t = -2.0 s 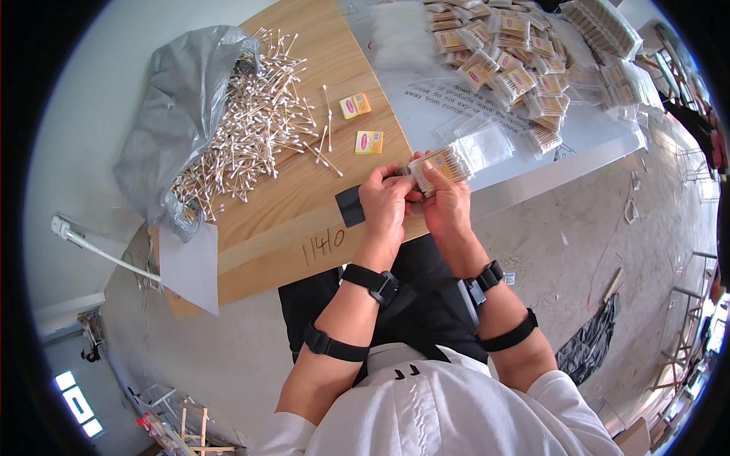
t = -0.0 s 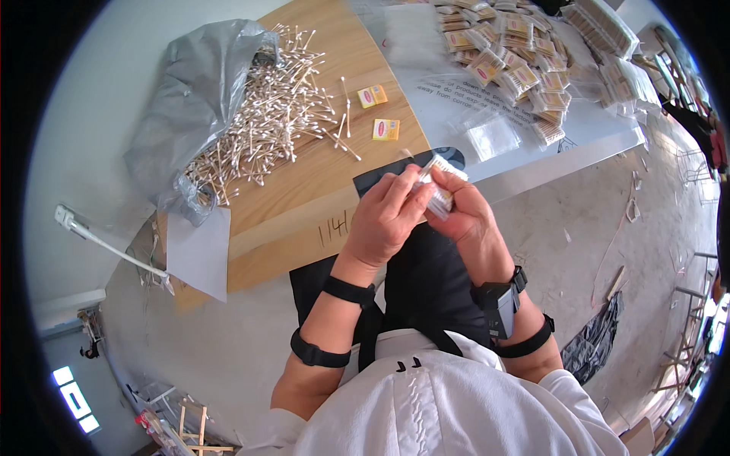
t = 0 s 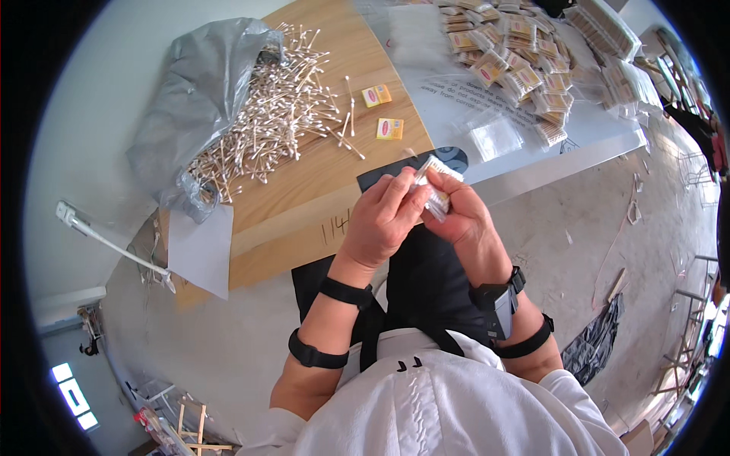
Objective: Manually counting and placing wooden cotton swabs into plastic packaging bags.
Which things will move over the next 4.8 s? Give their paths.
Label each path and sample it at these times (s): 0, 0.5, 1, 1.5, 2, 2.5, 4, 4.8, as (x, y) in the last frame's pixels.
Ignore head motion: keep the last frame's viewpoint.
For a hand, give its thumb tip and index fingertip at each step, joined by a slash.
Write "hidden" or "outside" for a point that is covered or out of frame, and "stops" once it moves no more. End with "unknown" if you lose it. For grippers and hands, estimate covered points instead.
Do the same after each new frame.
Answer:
filled cotton swab packet with yellow label: (437, 187) (357, 207) stops
left hand: (415, 199)/(430, 183) (338, 209)/(340, 205) (352, 209)/(348, 200) (344, 195)/(344, 192) (341, 194)/(340, 194) (334, 196)/(336, 189) (340, 202)/(338, 201) (347, 198)/(347, 197)
right hand: (433, 167)/(420, 168) (375, 212)/(371, 179) (368, 205)/(363, 193) (362, 197)/(361, 190) (359, 194)/(359, 189) (362, 186)/(366, 184) (358, 194)/(359, 190) (358, 201)/(358, 199)

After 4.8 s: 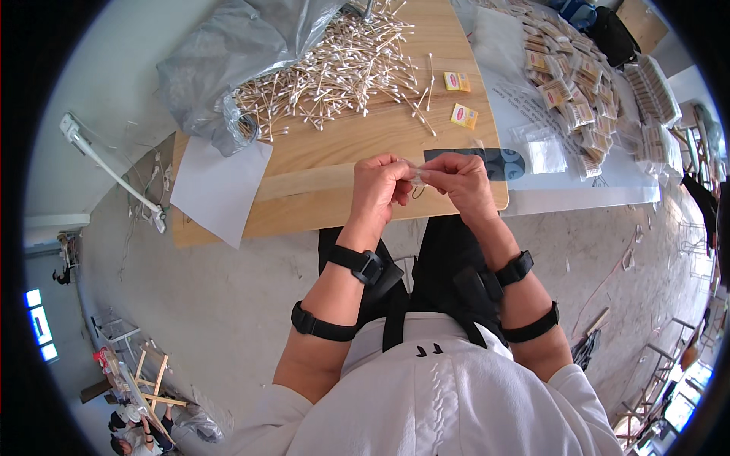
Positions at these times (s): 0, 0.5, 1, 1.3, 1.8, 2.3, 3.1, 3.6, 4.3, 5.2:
filled cotton swab packet with yellow label: (417, 178) (416, 173) (418, 172) (426, 172) (422, 171) (438, 188) (442, 174) (441, 198) (500, 181) (575, 117)
left hand: (410, 169)/(410, 168) (400, 166)/(403, 163) (401, 180)/(404, 179) (410, 190)/(407, 189) (424, 200)/(422, 197) (415, 201)/(410, 189) (414, 201)/(414, 172) (422, 199)/(423, 196) (409, 176)/(410, 174) (398, 181)/(400, 178)
right hand: (423, 174)/(421, 173) (428, 170)/(430, 167) (443, 172)/(444, 183) (433, 190)/(434, 196) (435, 200)/(440, 204) (450, 222)/(454, 214) (459, 193)/(466, 202) (444, 202)/(449, 191) (518, 181)/(521, 180) (555, 132)/(560, 135)

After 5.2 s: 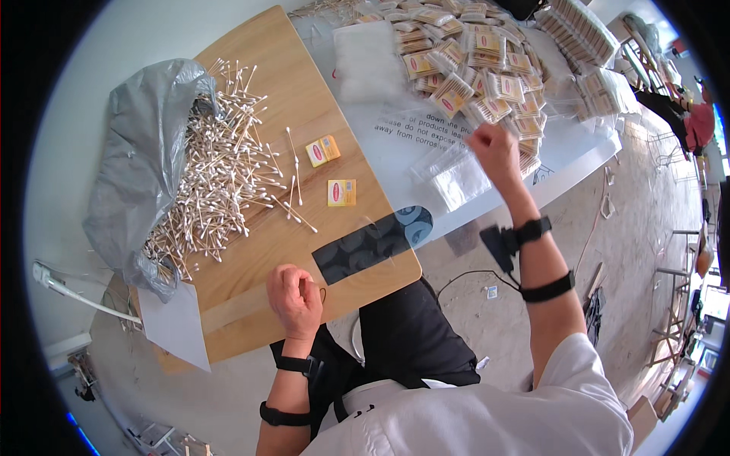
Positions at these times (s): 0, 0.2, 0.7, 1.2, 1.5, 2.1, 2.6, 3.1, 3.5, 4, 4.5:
clear plastic packaging bag: (454, 177) (452, 174) (467, 178) (337, 293) (332, 325) (373, 328) (404, 311) (443, 236) (442, 191) (435, 198) (415, 227)
left hand: (307, 279)/(306, 278) (307, 278)/(305, 277) (311, 273)/(307, 273) (332, 299)/(335, 305) (326, 322)/(326, 328) (381, 334)/(372, 338) (388, 302)/(387, 303) (416, 230)/(413, 230) (418, 183)/(418, 180) (409, 191)/(412, 188) (400, 203)/(408, 199)
right hand: (470, 141)/(478, 140) (447, 192)/(459, 191) (487, 174)/(488, 180) (348, 293)/(353, 301) (337, 314)/(340, 319) (383, 327)/(379, 328) (409, 305)/(408, 310) (442, 251)/(434, 270) (440, 199)/(433, 206) (435, 209)/(428, 214) (420, 224)/(418, 226)

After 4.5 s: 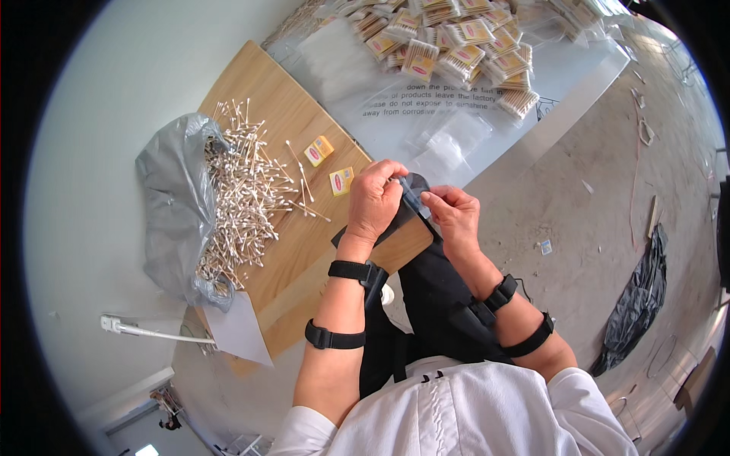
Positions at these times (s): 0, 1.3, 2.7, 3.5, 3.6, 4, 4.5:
left hand: (397, 178)/(403, 172) (294, 279)/(287, 277) (326, 279)/(300, 260) (329, 277)/(304, 255) (329, 277)/(303, 256) (327, 276)/(293, 256) (327, 274)/(292, 253)
right hand: (422, 192)/(422, 195) (323, 196)/(340, 179) (331, 233)/(335, 229) (319, 213)/(325, 208) (331, 224)/(337, 220) (329, 240)/(332, 237) (302, 231)/(306, 219)

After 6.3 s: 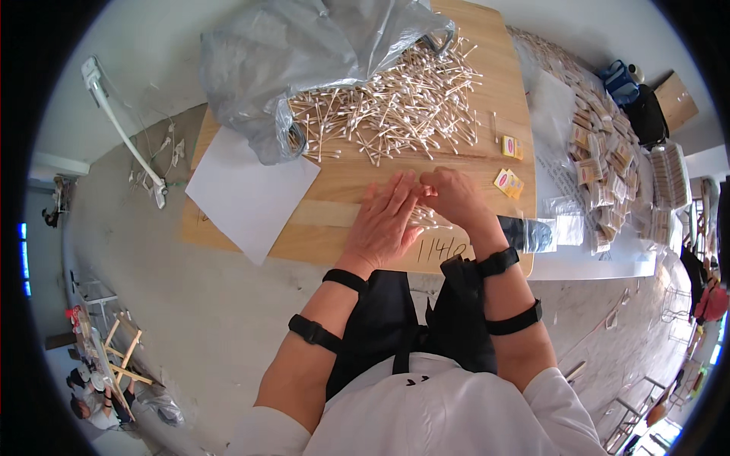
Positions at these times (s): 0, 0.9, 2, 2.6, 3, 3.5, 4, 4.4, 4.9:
bunch of wooden cotton swabs: (427, 218) (459, 213) (461, 213) (461, 220) (469, 224) (471, 222) (468, 225) (469, 231) (488, 228)
left hand: (417, 229)/(416, 186) (460, 228)/(445, 183) (448, 191)/(451, 189) (454, 196)/(445, 174) (463, 237)/(468, 192) (467, 207)/(452, 175) (461, 244)/(461, 206) (461, 259)/(464, 216) unknown
right hand: (421, 196)/(425, 191) (494, 218)/(493, 205) (493, 202)/(484, 190) (498, 204)/(486, 189) (511, 210)/(497, 194) (503, 203)/(492, 187) (473, 240)/(479, 213) (464, 252)/(478, 218) (512, 235)/(517, 235)

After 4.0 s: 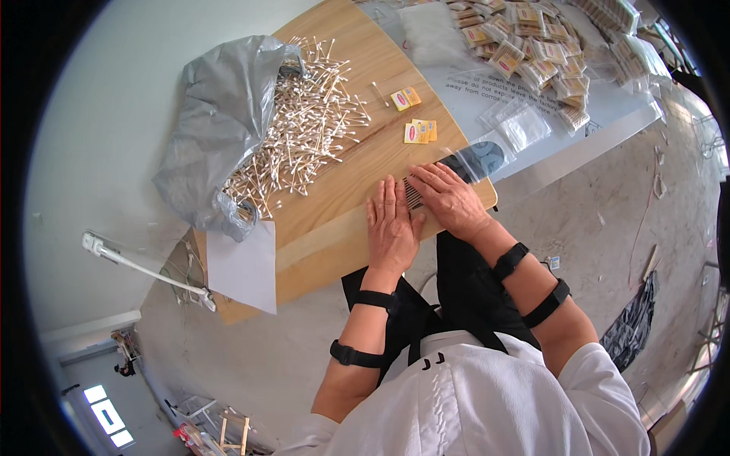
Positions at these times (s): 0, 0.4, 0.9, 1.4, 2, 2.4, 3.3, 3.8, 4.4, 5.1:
clear plastic packaging bag: (482, 157) (482, 157) (477, 159) (476, 159) stops
bunch of wooden cotton swabs: (412, 193) (417, 197) (434, 183) (451, 170) (456, 171) (461, 169) stops
yellow label card: (419, 132) (419, 132) (419, 132) (419, 132) (419, 132) (419, 132) (413, 136) (406, 140) (414, 158) (450, 174)
left hand: (420, 212)/(397, 181) (427, 225)/(403, 188) unknown
right hand: (425, 203)/(412, 177) (425, 218)/(416, 182) (466, 174)/(472, 170) (465, 172)/(472, 173) (495, 145)/(493, 156) (482, 151)/(478, 159) (484, 159)/(481, 170) (483, 159)/(483, 171) (482, 158)/(484, 168) (479, 157)/(480, 165)

